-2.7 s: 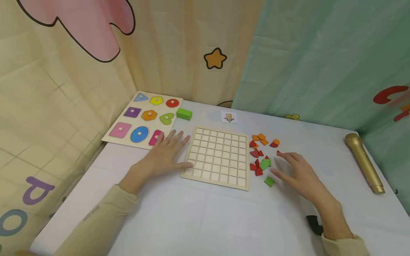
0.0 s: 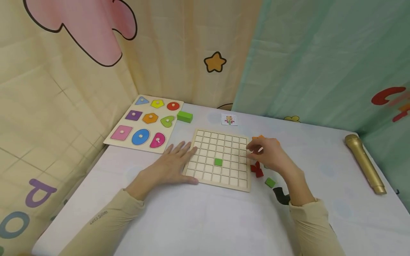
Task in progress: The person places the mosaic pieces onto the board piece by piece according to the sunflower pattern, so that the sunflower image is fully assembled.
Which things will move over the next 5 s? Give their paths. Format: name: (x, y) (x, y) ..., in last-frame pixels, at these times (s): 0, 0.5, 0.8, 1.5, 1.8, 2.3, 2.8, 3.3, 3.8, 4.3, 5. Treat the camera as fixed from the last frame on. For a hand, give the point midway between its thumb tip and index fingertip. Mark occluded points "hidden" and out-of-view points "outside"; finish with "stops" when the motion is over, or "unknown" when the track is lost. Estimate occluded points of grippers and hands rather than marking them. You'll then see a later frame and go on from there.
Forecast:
green square tile: (268, 164) (268, 164) (268, 163) (255, 158) (238, 163) (218, 169) stops
red quarter-circle tile: (258, 165) (258, 165) (258, 165) (258, 165) (258, 165) (258, 165) (258, 165) (258, 165) (258, 165) (254, 161) (235, 164)
right hand: (246, 155) (266, 163) (265, 165) (255, 158) (238, 163) (219, 167) (217, 170) (220, 172) (256, 161) (252, 161) (233, 163)

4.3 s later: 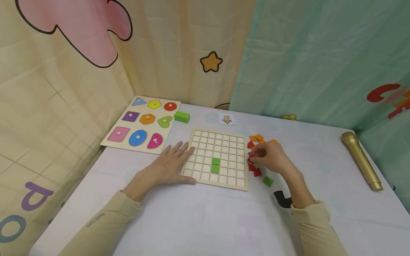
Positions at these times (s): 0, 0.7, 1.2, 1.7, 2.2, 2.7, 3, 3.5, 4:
red quarter-circle tile: (251, 160) (233, 163) stops
red quarter-circle tile: (258, 172) hidden hidden (257, 173) (254, 170) (231, 162) (225, 162) stops
right hand: (250, 160) (230, 163) (235, 161) (256, 171) (255, 170) (233, 159) (225, 160) (226, 162) (245, 163)

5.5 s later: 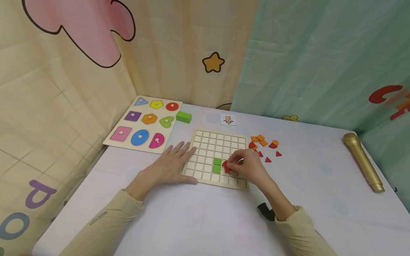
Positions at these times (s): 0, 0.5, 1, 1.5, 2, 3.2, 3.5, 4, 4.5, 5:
green square tile: (269, 182) (269, 182) (269, 182) (269, 182) (269, 181) (215, 178) stops
right hand: (227, 166) (224, 171) (234, 169) (263, 176) (266, 184) (213, 181) (214, 182) (230, 162) (261, 137) (256, 137)

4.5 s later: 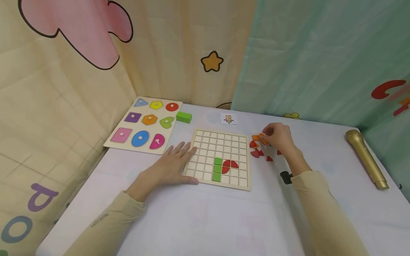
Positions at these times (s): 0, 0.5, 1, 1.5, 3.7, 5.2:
orange square tile: (262, 136) (255, 136) (227, 147) (218, 154) stops
orange square tile: (264, 142) (264, 142) (264, 142) (264, 142) (227, 149) (227, 149)
right hand: (261, 136) (256, 136) (226, 148) (217, 155) (224, 150) (248, 134)

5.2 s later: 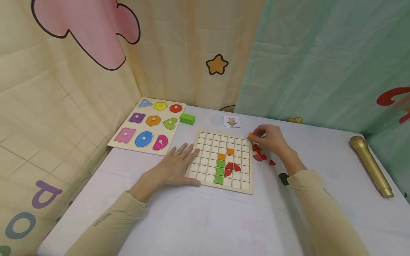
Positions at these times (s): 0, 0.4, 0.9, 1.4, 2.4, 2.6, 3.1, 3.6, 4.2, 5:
orange square tile: (252, 136) (227, 139) (215, 148) stops
orange round tile: (280, 145) (280, 145) (280, 145) (280, 145) hidden hidden hidden (243, 143) (223, 150) (222, 150)
right hand: (251, 137) (227, 141) (214, 150) (214, 150) (274, 139) (279, 144) (277, 144) (242, 141) (222, 148) (253, 148)

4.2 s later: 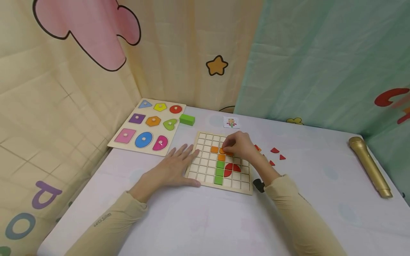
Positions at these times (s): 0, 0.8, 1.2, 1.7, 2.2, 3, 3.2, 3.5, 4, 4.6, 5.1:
red quarter-circle tile: hidden (254, 148) (253, 144) (224, 150) (205, 158) (204, 162) stops
orange square tile: (258, 150) (258, 150) (258, 150) (258, 150) (258, 150) (258, 150) (258, 150) (258, 150) (257, 149) (229, 143) (223, 144)
right hand: (222, 148) (253, 149) (251, 146) (221, 151) (202, 157) (206, 156) (221, 150) (245, 146) (256, 148) (226, 143) (221, 144)

